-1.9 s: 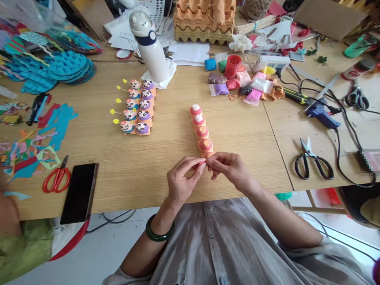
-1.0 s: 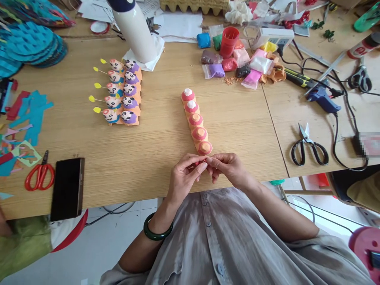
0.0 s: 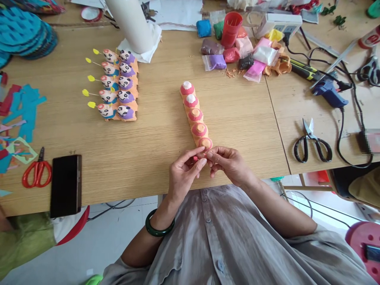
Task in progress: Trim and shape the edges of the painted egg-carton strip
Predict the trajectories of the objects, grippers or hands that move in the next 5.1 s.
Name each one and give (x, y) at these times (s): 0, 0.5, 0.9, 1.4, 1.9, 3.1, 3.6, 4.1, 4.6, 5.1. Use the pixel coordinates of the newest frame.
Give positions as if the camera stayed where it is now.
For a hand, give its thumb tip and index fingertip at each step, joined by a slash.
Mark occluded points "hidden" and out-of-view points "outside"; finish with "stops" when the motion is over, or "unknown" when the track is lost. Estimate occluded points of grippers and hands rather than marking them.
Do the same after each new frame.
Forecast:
left hand: (206, 159)/(205, 149) (204, 158)/(205, 157) (189, 137)/(190, 135) (195, 124)/(192, 127) (197, 114)/(198, 112) (197, 118)/(198, 115) (198, 119)/(197, 116) (199, 122)/(199, 119) (196, 123)/(196, 120) (195, 119)/(195, 118)
right hand: (206, 154)/(207, 160) (205, 158)/(208, 165) (211, 131)/(214, 136) (204, 110)/(207, 112) (209, 107)/(210, 111) (206, 113)/(206, 113) (203, 117)/(203, 117) (200, 120)/(201, 119) stops

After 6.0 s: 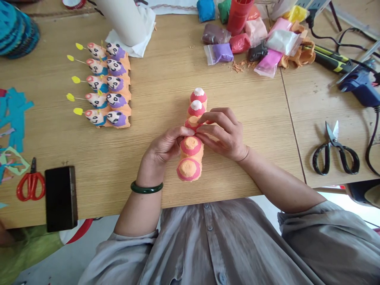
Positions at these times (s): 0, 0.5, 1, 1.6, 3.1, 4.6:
painted egg-carton strip: (192, 128) (194, 126) (193, 119) (189, 117) (202, 120) (202, 134)
left hand: (194, 130)/(192, 126) (193, 128)/(191, 125) (189, 118)/(188, 115) (184, 117)/(184, 115) (198, 124)/(200, 124) (202, 138)/(190, 106)
right hand: (196, 132)/(199, 130) (203, 130)/(204, 130) (214, 112)/(216, 113) (211, 118)/(210, 120) (204, 130)/(208, 129) (203, 127)/(210, 140)

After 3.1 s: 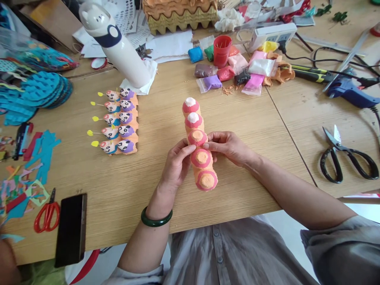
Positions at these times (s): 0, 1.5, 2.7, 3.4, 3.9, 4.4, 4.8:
painted egg-carton strip: (198, 140) (200, 153) (200, 157) (200, 155) stops
left hand: (195, 144)/(197, 144) (201, 156)/(188, 129) (198, 147)/(193, 130) (204, 159)/(191, 126) (201, 160)/(190, 127) (199, 158)/(190, 124) (204, 161)/(190, 122)
right hand: (200, 149)/(206, 147) (198, 147)/(208, 157) (201, 147)/(205, 158) (201, 149)/(206, 160) (201, 148)/(206, 160) (203, 146)/(218, 159) (203, 146)/(220, 159)

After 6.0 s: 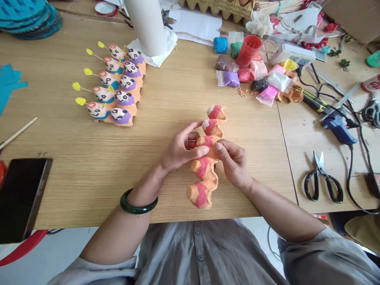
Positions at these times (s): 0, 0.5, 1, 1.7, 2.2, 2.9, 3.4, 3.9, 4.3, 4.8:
painted egg-carton strip: (207, 150) (216, 141) (212, 143) (213, 137) (211, 140) (212, 140) (216, 131) (193, 116) (189, 116) (187, 116)
left hand: (209, 149)/(207, 123) (213, 143)/(209, 146) (211, 136)/(200, 150) (217, 145)/(200, 151) (212, 139)/(197, 151) (211, 137)/(198, 151) (215, 145)/(216, 146) (193, 123)/(188, 131) (188, 124)/(181, 129) (188, 121)/(180, 131)
right hand: (216, 143)/(217, 161) (226, 132)/(227, 149) (224, 132)/(226, 151) (224, 136)/(220, 144) (218, 141)/(217, 146) (217, 136)/(219, 144) (217, 139)/(216, 141) (218, 136)/(215, 128) (219, 131)/(217, 127) (220, 128)/(217, 124)

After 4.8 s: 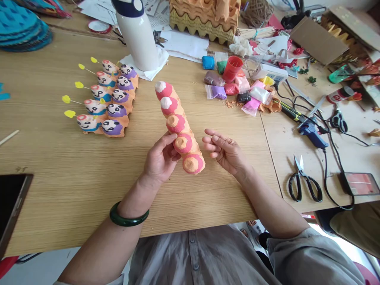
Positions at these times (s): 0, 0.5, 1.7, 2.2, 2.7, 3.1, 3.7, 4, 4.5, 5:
painted egg-carton strip: (178, 127) (181, 127) (190, 135) (188, 131) (190, 132) (193, 133) (197, 140) (197, 140) (200, 141) (202, 143)
left hand: (179, 132)/(172, 140) (182, 133)/(175, 142) (195, 144)/(194, 138) (192, 143)/(191, 136) (190, 143)/(192, 134) (195, 147)/(196, 139) (191, 148)/(200, 138) (189, 152)/(198, 134) (193, 154)/(202, 142) (194, 156)/(204, 144)
right hand: (210, 137)/(207, 133) (210, 140)/(206, 138) (205, 146)/(207, 147) (208, 144)/(210, 142) (213, 138)/(213, 151) (210, 146)/(212, 151) (211, 150)/(211, 147) (209, 155)/(209, 155) (204, 162)/(203, 163) (204, 163)/(211, 158)

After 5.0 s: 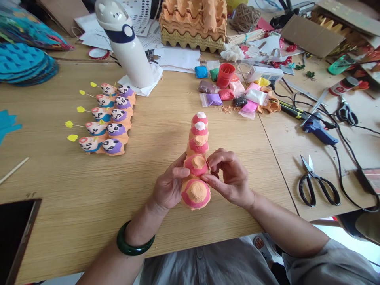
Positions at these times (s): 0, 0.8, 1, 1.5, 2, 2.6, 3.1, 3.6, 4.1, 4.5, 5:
painted egg-carton strip: (198, 155) (191, 153) (189, 147) (193, 146) (196, 148) (194, 150) (194, 149) (197, 148) (199, 146) stops
left hand: (191, 170)/(201, 155) (185, 164)/(193, 146) (188, 162)/(192, 146) (197, 163)/(199, 147) (199, 165)/(193, 145) (198, 168)/(192, 147) (197, 168)/(188, 145) (196, 164)/(190, 144) (198, 160)/(190, 140) (195, 158)/(193, 144) (184, 161)/(187, 149)
right hand: (201, 176)/(208, 171) (204, 154)/(201, 161) (205, 155)/(197, 162) (202, 162)/(203, 163) (201, 160)/(201, 165) (199, 162)/(201, 169) (199, 161)/(201, 169) (202, 159)/(202, 166) (200, 161)/(203, 166) (204, 150)/(204, 165) (204, 151)/(205, 170)

